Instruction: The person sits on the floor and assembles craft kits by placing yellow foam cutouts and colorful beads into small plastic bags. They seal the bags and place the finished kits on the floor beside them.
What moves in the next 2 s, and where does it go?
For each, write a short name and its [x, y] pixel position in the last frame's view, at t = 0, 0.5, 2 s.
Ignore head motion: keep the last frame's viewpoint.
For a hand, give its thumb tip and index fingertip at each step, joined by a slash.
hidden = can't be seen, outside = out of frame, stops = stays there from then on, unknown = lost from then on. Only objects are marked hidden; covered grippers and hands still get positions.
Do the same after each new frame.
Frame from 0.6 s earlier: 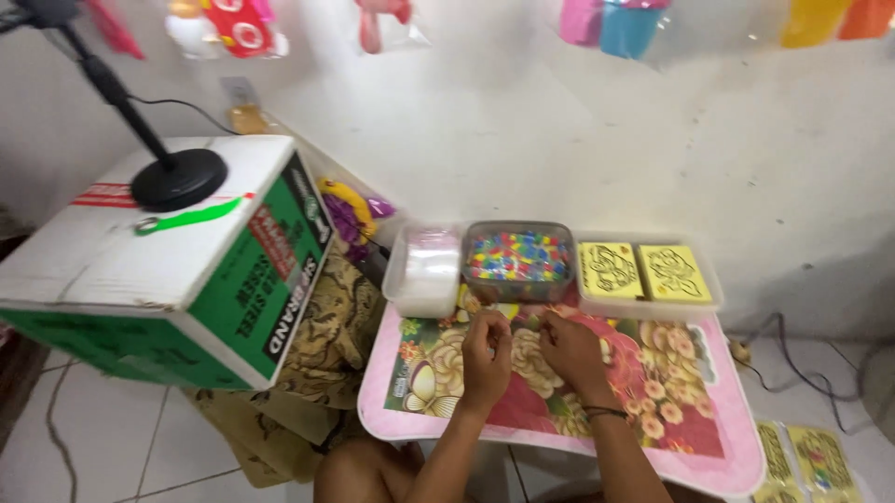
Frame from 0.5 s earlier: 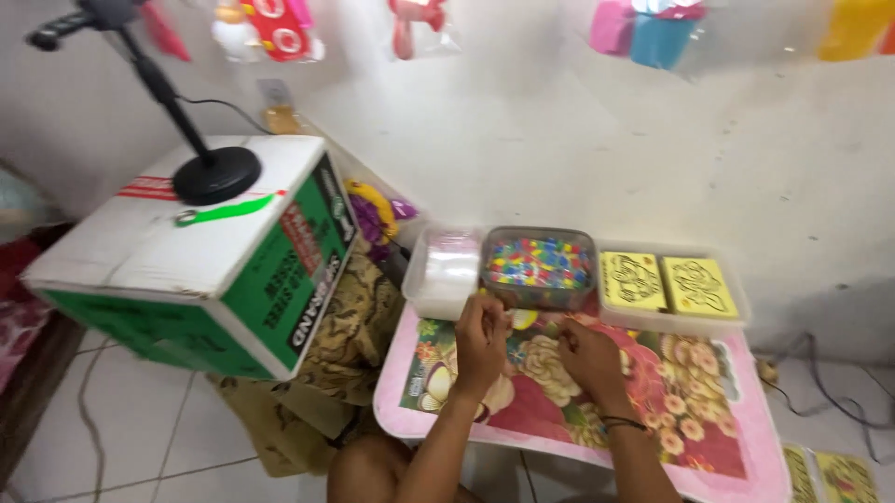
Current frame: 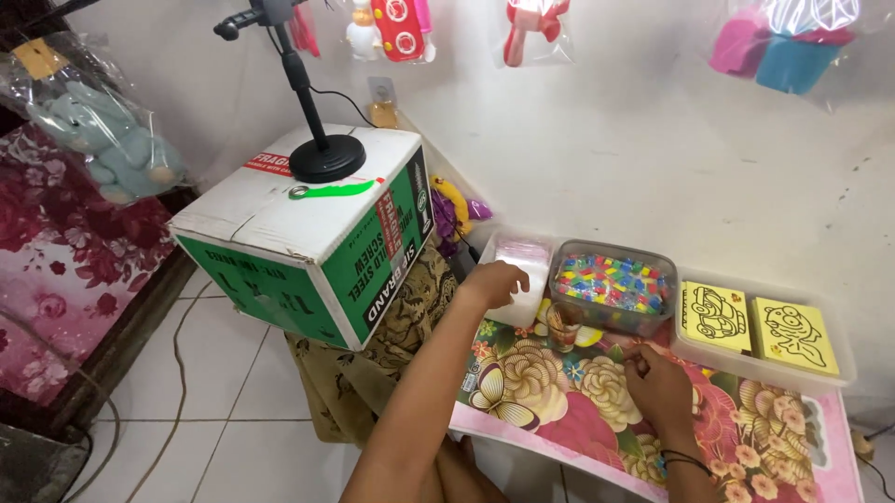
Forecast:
small clear plastic bag: hidden [494, 265] [645, 362]
left hand: [504, 300]/[522, 292] [480, 280]/[482, 285] [626, 395]/[643, 404]
right hand: [629, 368]/[628, 361] [603, 343]/[602, 338] [644, 352]/[642, 344]

